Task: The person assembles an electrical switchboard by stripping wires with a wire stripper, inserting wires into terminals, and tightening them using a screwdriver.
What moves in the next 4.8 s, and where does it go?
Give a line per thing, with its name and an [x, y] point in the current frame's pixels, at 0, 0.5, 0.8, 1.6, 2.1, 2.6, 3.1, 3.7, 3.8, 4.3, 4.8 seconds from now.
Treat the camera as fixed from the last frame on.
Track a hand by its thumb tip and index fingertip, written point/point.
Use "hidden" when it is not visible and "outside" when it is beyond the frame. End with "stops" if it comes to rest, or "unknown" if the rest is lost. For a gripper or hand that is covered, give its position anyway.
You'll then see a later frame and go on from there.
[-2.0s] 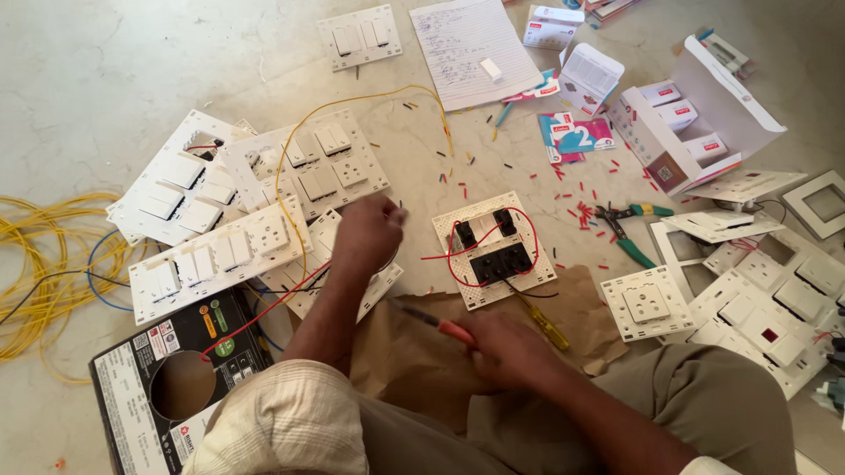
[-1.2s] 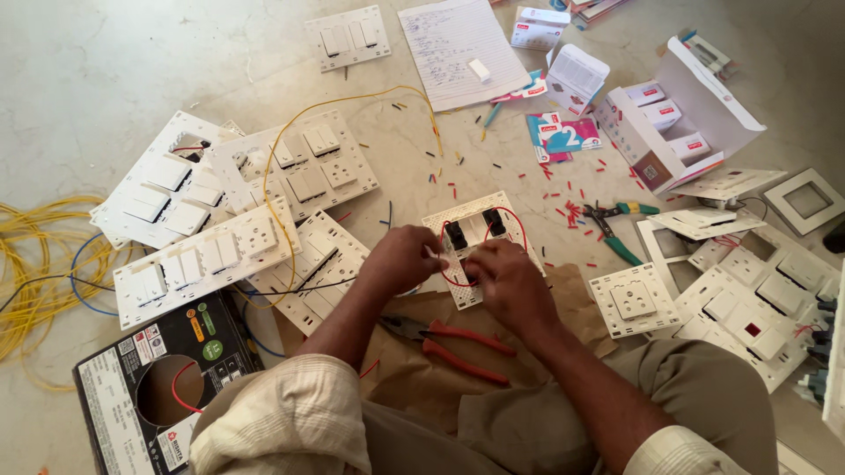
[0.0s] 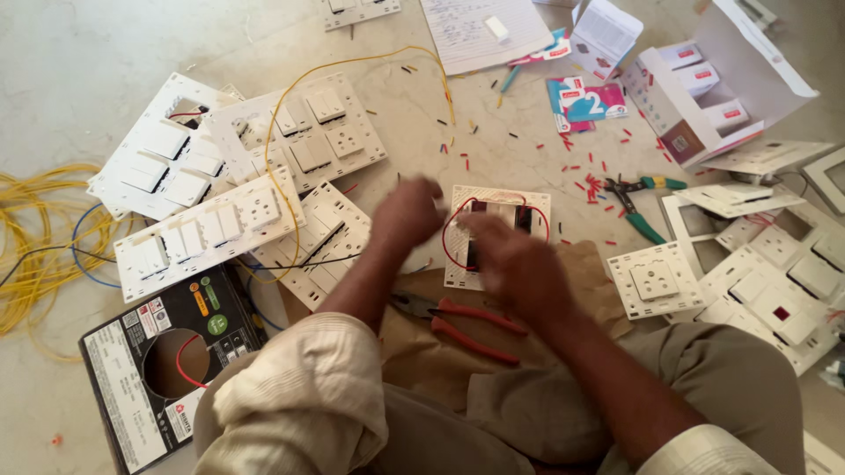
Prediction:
red-handled pliers: [456, 322] [456, 322] [456, 322] [456, 322] [451, 335] [445, 336] [450, 331] [449, 328] [450, 325] stops
long red wire: [188, 359] [445, 148] [511, 171] [318, 219] [304, 234] [299, 246] stops
long black wire: [275, 268] [275, 268] [275, 268] [275, 268] [275, 268] [256, 283] [268, 257] [274, 249] stops
long blue wire: [251, 301] [251, 301] [251, 301] [251, 301] [251, 301] [251, 301] [251, 301] [251, 303] [252, 301] [262, 308] [266, 319]
left hand: [444, 210]/[437, 197] [450, 154]/[440, 156] [484, 203]/[478, 227] [446, 214]/[453, 216] [403, 198]/[405, 179] [391, 220]/[390, 217] [422, 224]/[456, 168] [426, 262]/[427, 250] [427, 264]/[429, 257] [462, 204]/[447, 208] [497, 240]/[497, 225]
right hand: [491, 252]/[466, 222] [402, 306]/[385, 296] [649, 143]/[644, 136] [521, 255]/[519, 251] [475, 341]/[473, 312] [472, 349]/[470, 313] [471, 348]/[472, 313] [470, 347]/[472, 314] [470, 346]/[472, 314] [491, 275]/[495, 247] [516, 257]/[507, 241]

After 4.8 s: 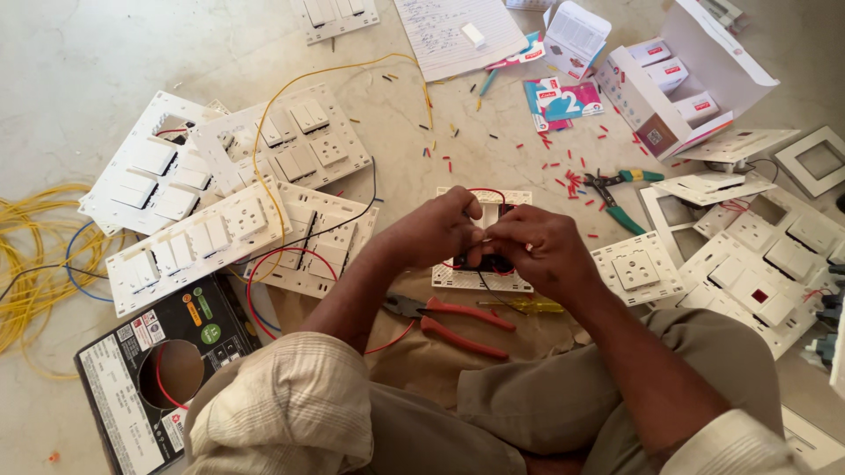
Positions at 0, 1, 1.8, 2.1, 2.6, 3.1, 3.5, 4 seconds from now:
left hand: [478, 231]/[477, 217] [469, 224]/[467, 231] [472, 217]/[474, 219] [471, 218]/[472, 221] [479, 224]/[479, 228] [472, 223]/[468, 227] [475, 239]/[475, 243] [437, 236]/[438, 235]
right hand: [495, 247]/[485, 231] [487, 237]/[482, 222] [489, 221]/[492, 235] [497, 223]/[496, 221] [500, 225]/[493, 222] [490, 229]/[485, 229] [494, 234]/[494, 234] [541, 308]/[541, 282]

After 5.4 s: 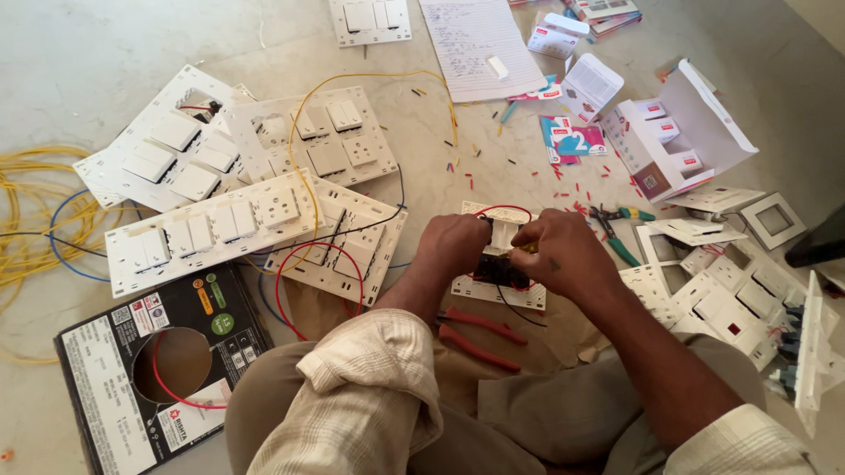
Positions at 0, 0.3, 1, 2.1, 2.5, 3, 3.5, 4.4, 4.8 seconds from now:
yellow screwdriver: [526, 247] [515, 247] hidden [504, 251] hidden hidden hidden hidden hidden
left hand: [470, 252]/[476, 250] [473, 248]/[479, 247] [466, 246]/[468, 247] [470, 250]/[469, 250] [468, 251]/[469, 251] [474, 251]/[474, 251] [475, 253]/[474, 253] [485, 252]/[461, 239] [487, 254]/[462, 239]

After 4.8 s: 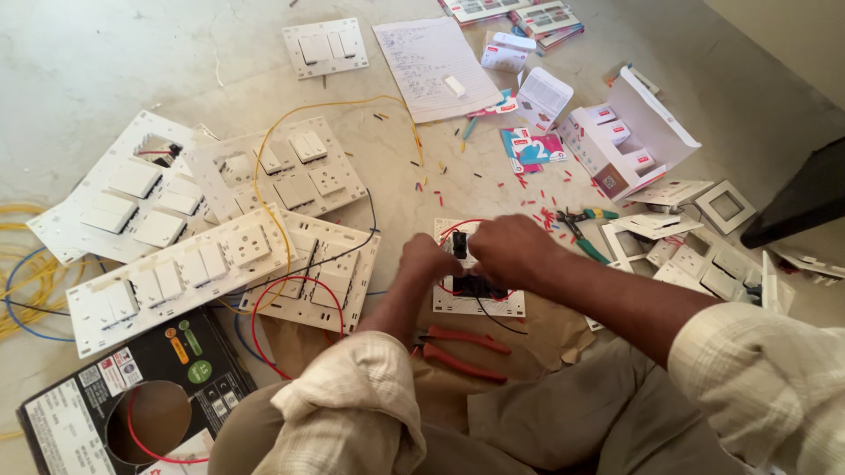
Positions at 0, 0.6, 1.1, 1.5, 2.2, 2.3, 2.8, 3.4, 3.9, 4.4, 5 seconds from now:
white switchboard with two sockets and red wiring: [479, 268] [480, 266] [482, 258] [480, 257] [484, 258] [484, 258] [467, 245] [501, 261] [489, 253] [472, 262] [477, 257]
yellow screwdriver: hidden hidden hidden [491, 264] [530, 247] [536, 244] [565, 232] [568, 228] [539, 207] [523, 233] [520, 233]
left hand: [462, 273]/[437, 261] [482, 285]/[437, 251] [489, 278]/[440, 241] [487, 279]/[442, 237] [488, 278]/[443, 237] [488, 278]/[443, 236] [451, 260]/[427, 217] [501, 230]/[466, 194] [488, 212]/[492, 218] [468, 199]/[467, 232] [474, 198]/[467, 231]
right hand: [481, 272]/[490, 260] [494, 277]/[511, 265] [501, 266]/[522, 268] [506, 277]/[523, 275] [504, 275]/[522, 279] [500, 270]/[519, 276] [549, 246]/[557, 239] [542, 234]/[546, 246] [537, 212]/[524, 198] [523, 243]/[522, 225] [517, 237]/[519, 230]

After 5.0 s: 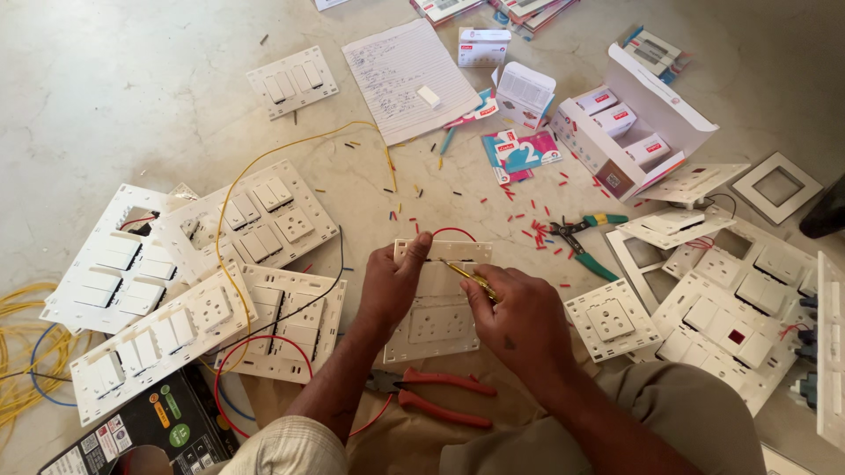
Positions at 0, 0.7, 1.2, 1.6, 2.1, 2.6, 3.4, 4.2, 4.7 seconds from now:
yellow screwdriver: [473, 277] [471, 277] [498, 274] [463, 275] [456, 288] [552, 229] hidden [499, 201] [521, 151]
large open white carton: [629, 128] [629, 128] [629, 128] [629, 128] [629, 128] [629, 128] [473, 204] [484, 201] [487, 179]
small white box with red logo: [647, 149] [647, 149] [647, 149] [647, 149] [647, 149] [647, 149] hidden hidden [520, 179]
teal and pink printed packet: [522, 153] [522, 153] [522, 153] [522, 153] [522, 153] [522, 153] [372, 219] [360, 230] [360, 230]
green-handled wire stripper: [584, 239] [584, 239] [584, 239] [584, 239] [584, 239] [570, 247] [535, 270] [512, 235] [512, 235]
small white blank module: [432, 277] [435, 277] hidden hidden hidden [509, 286] hidden hidden hidden
left hand: [425, 235]/[427, 269] [429, 235]/[428, 271] [452, 251]/[439, 273] [431, 239]/[429, 272] [425, 243]/[432, 275] [428, 249]/[392, 240] [442, 270]/[408, 235] [444, 290]/[435, 233] [443, 288]/[437, 234]
right hand: [467, 284]/[473, 271] [466, 284]/[474, 272] [514, 275]/[514, 281] [439, 306]/[451, 258] [435, 309]/[451, 284] [527, 233]/[539, 236] [502, 213]/[515, 216] [487, 216]/[517, 201] [536, 164]/[515, 183]

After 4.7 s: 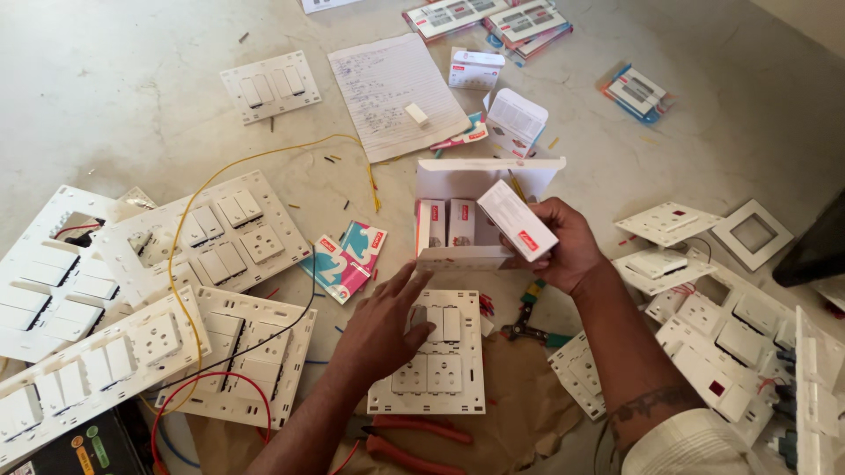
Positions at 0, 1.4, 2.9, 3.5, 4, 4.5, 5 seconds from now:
yellow screwdriver: [519, 191] [453, 265] [463, 242] [473, 238] [440, 269] [434, 272] [428, 283]
small white box with red logo: [516, 220] [415, 268] [432, 291] [433, 278] [416, 280] [414, 276] [408, 295]
left hand: [428, 329]/[426, 271] [430, 286]/[387, 236] [405, 272]/[412, 253] [425, 282]/[398, 244] [417, 279]/[402, 246] [408, 277]/[397, 249] [401, 270]/[398, 243]
right hand: [534, 205]/[510, 223] [438, 284]/[428, 247] [455, 279]/[439, 265] [460, 260]/[447, 247] [425, 276]/[424, 241] [422, 289]/[417, 248] [407, 289]/[405, 262]

